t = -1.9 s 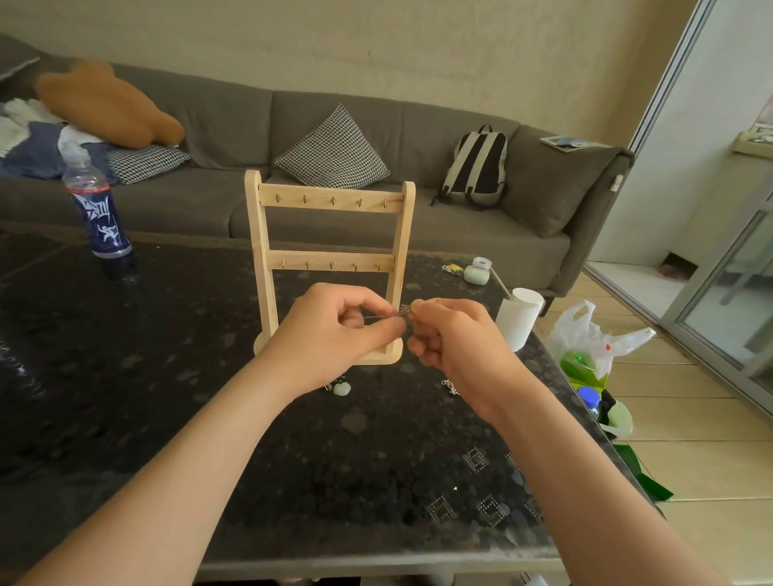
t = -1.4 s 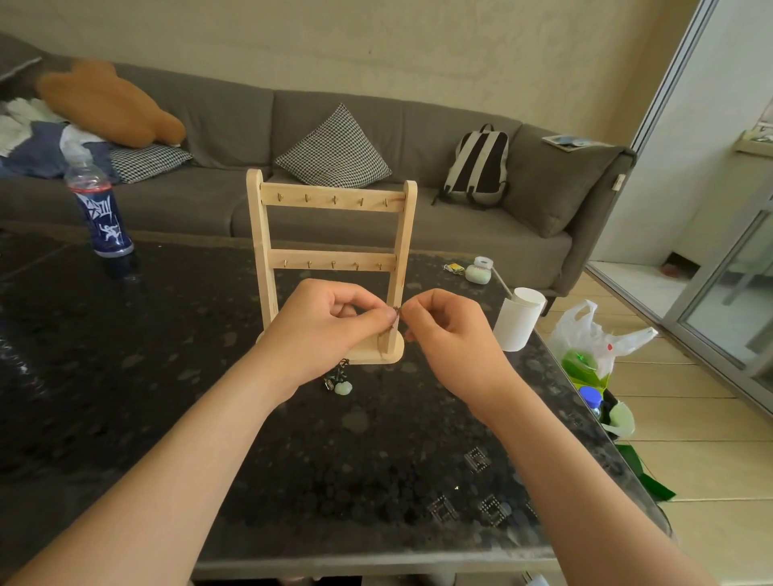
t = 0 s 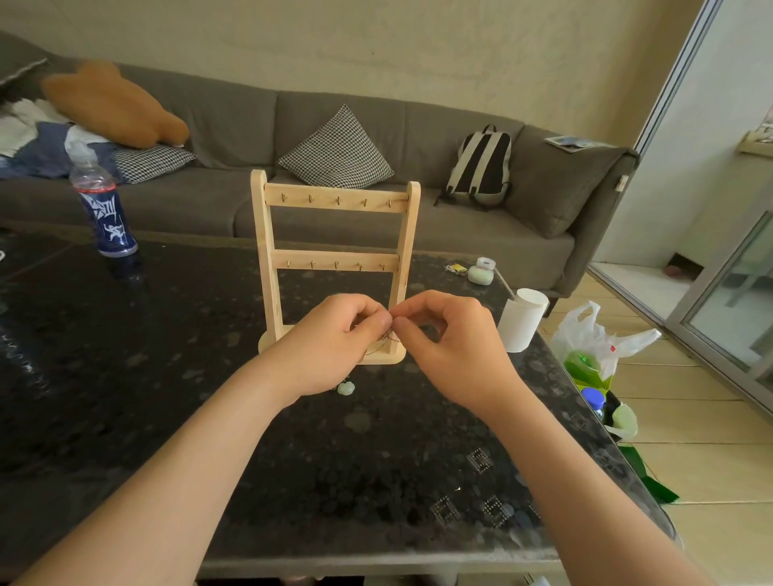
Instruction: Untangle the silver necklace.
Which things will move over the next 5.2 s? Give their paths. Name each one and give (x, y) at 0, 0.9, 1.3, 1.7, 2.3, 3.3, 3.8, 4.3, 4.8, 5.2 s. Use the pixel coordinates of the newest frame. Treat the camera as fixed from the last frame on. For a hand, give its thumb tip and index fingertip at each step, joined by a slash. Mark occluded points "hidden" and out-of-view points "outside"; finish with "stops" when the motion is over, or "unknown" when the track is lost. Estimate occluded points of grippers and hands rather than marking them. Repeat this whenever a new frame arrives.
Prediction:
silver necklace: (393, 327) (396, 335) (387, 336) (396, 327) (394, 325) (395, 316) (400, 303) (402, 304) (403, 302) (394, 298)
left hand: (388, 313)/(397, 327) (386, 318)/(392, 336) (378, 317)/(384, 333) (381, 310)/(388, 317) (380, 314)/(366, 293) (380, 307)/(390, 327) (381, 307)/(373, 329) (390, 304)/(392, 323) (411, 308)/(390, 319) (388, 269)/(407, 305)
right hand: (400, 319)/(390, 316) (406, 319)/(405, 340) (397, 317)/(391, 346) (414, 309)/(408, 315) (417, 311)/(410, 305) (405, 311)/(396, 316) (421, 286)/(408, 295) (411, 300)/(407, 289) (411, 298)/(404, 293) (416, 291)/(408, 299)

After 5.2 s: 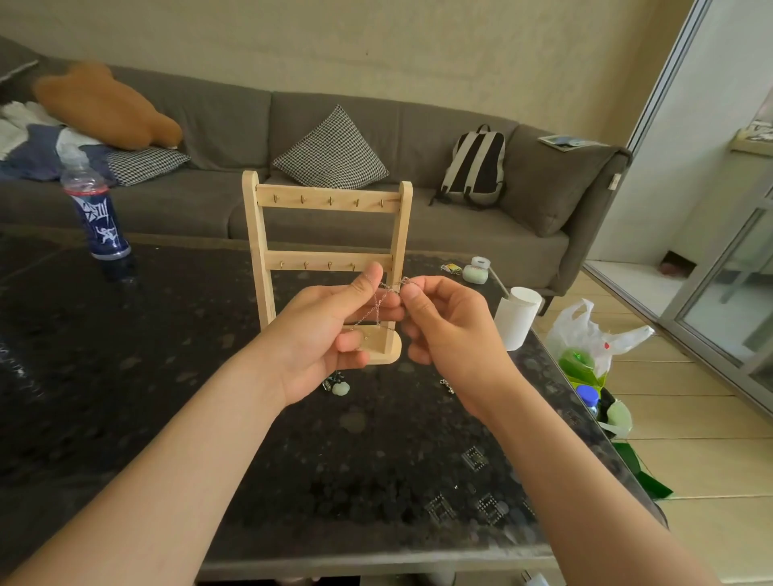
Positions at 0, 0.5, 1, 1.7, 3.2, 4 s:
silver necklace: (386, 297) (395, 293) (389, 302) (395, 297) (399, 280) (411, 301)
left hand: (380, 268)/(400, 304) (388, 273)/(399, 303) (384, 275)/(393, 304) (386, 287)/(401, 308) (357, 258)/(360, 276) (401, 298)/(394, 306)
right hand: (408, 290)/(400, 298) (410, 289)/(409, 294) (398, 304)/(400, 304) (407, 300)/(407, 294) (414, 280)/(406, 286) (417, 291)/(404, 294)

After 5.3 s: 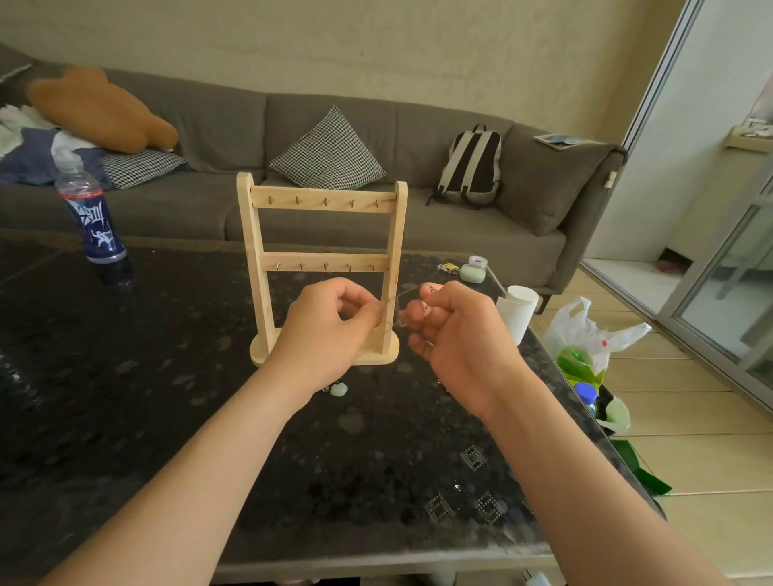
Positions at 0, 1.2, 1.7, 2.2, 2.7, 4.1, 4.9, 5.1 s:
silver necklace: (399, 302) (379, 316) (395, 316) (397, 299) (397, 316) (390, 308) (385, 319) (386, 320)
left hand: (380, 301)/(379, 301) (361, 287)/(371, 282) (360, 284)/(372, 297) (354, 284)/(362, 288) (391, 308)/(364, 314) (382, 299)/(365, 254) (325, 299)/(354, 286) (340, 299)/(342, 290)
right hand: (422, 302)/(418, 298) (391, 314)/(383, 323) (405, 305)/(392, 319) (404, 298)/(408, 308) (415, 307)/(386, 303) (398, 309)/(390, 325) (425, 303)/(419, 294) (429, 287)/(420, 318)

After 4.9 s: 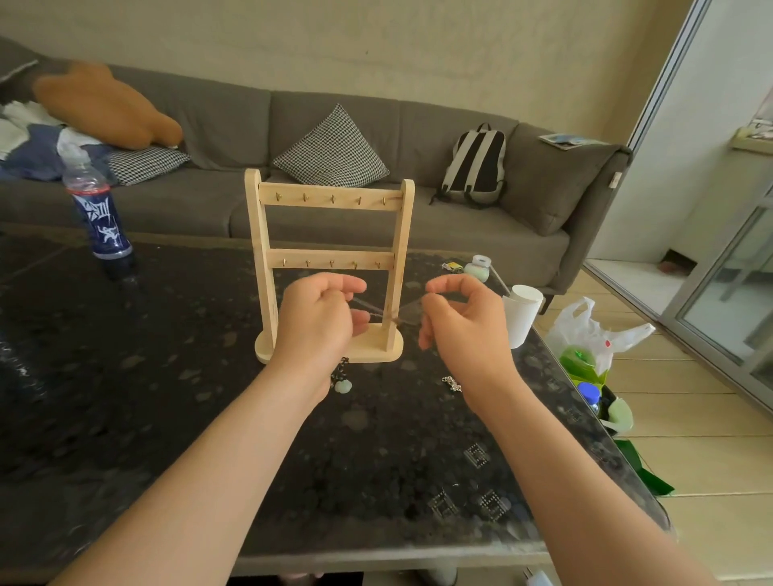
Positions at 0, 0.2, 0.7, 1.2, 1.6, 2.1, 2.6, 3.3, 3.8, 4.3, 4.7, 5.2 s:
silver necklace: (391, 317) (393, 317) (403, 303) (420, 307) (414, 301) (404, 315) (405, 322) (408, 327) (402, 343) (411, 344) (416, 347) (409, 348)
left hand: (331, 296)/(361, 283) (346, 296)/(349, 287) (355, 284)/(380, 294) (411, 312)/(418, 315) (408, 306)/(416, 308) (401, 308)/(411, 320) (395, 313)/(401, 318) (408, 310)/(414, 315) (405, 322)/(412, 324) (416, 315)/(421, 322) (413, 320)/(416, 323) (404, 301)/(416, 318)
right hand: (432, 300)/(426, 292) (436, 285)/(426, 316) (430, 295)/(422, 269) (439, 291)/(427, 263) (433, 290)/(426, 265) (419, 298)/(408, 307) (425, 302)/(418, 312) (421, 305)/(416, 314) (417, 314)/(411, 323) (426, 306)/(415, 316) (428, 303)/(419, 312) (427, 297)/(419, 308)

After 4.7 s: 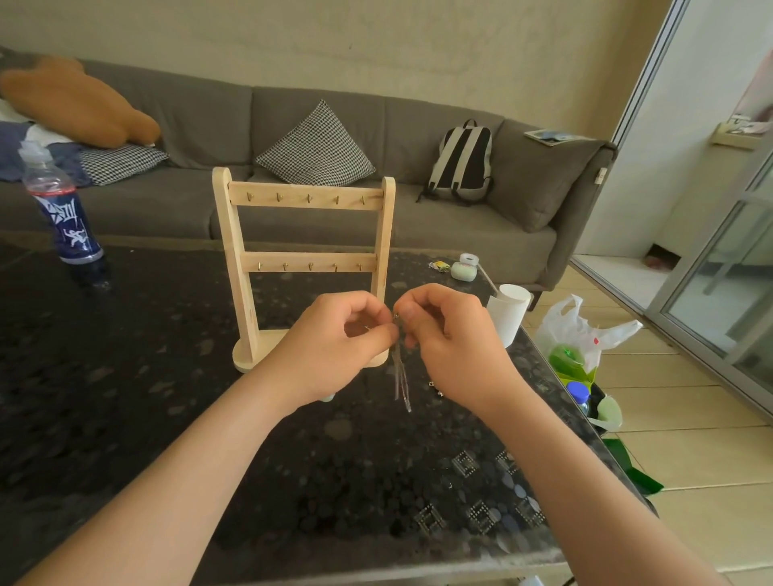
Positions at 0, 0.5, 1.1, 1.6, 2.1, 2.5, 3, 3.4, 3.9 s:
silver necklace: (399, 354) (391, 355) (394, 336) (399, 347) (395, 350) (397, 339) (390, 325) stops
left hand: (395, 325)/(398, 329) (385, 306)/(397, 323) (382, 305)/(391, 304) (386, 316)/(388, 314) (384, 331)/(388, 337) (382, 310)/(394, 322) (384, 299)/(396, 314) (384, 302)/(392, 304) (389, 302)/(388, 292)
right hand: (410, 307)/(400, 317) (409, 301)/(401, 313) (403, 307)/(393, 306) (397, 318)/(394, 326) (395, 333)/(390, 357) (402, 317)/(395, 343) (404, 306)/(395, 330) (399, 310)/(390, 315) (404, 302)/(397, 305)

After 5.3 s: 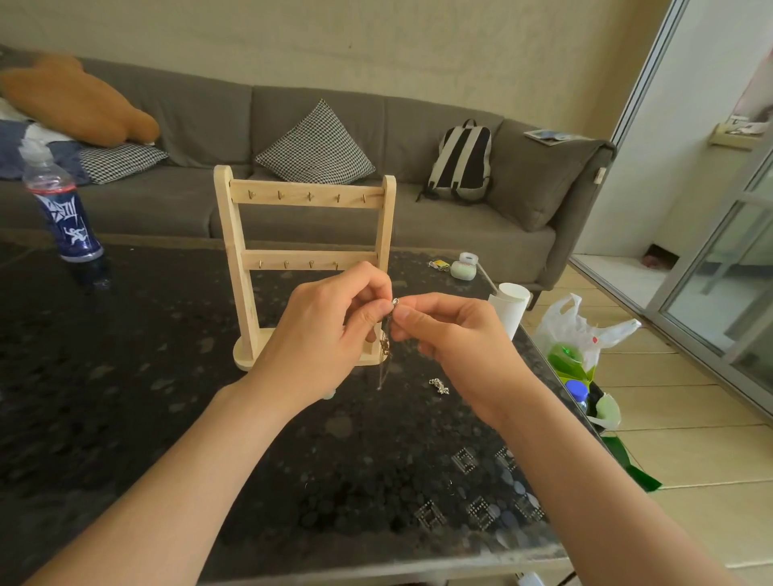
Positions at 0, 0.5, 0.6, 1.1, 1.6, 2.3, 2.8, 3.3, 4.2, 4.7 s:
silver necklace: (386, 335) (388, 314) (387, 318) (379, 332) (384, 328) (379, 338) (380, 345) (382, 343) (387, 330) (395, 318)
left hand: (387, 304)/(391, 299) (378, 287)/(384, 288) (376, 288)/(384, 289) (378, 297)/(387, 296) (383, 316)/(392, 311) (382, 307)/(393, 315) (383, 318)/(387, 320) (377, 322)/(380, 330) (380, 313)/(390, 315) (383, 305)/(380, 301)
right hand: (399, 308)/(391, 312) (404, 302)/(396, 304) (403, 309)/(393, 310) (401, 311)/(389, 308) (406, 313)/(392, 311) (406, 320)/(392, 318) (394, 321)/(392, 328) (402, 318)/(403, 330) (400, 311)/(396, 324) (408, 309)/(403, 326)

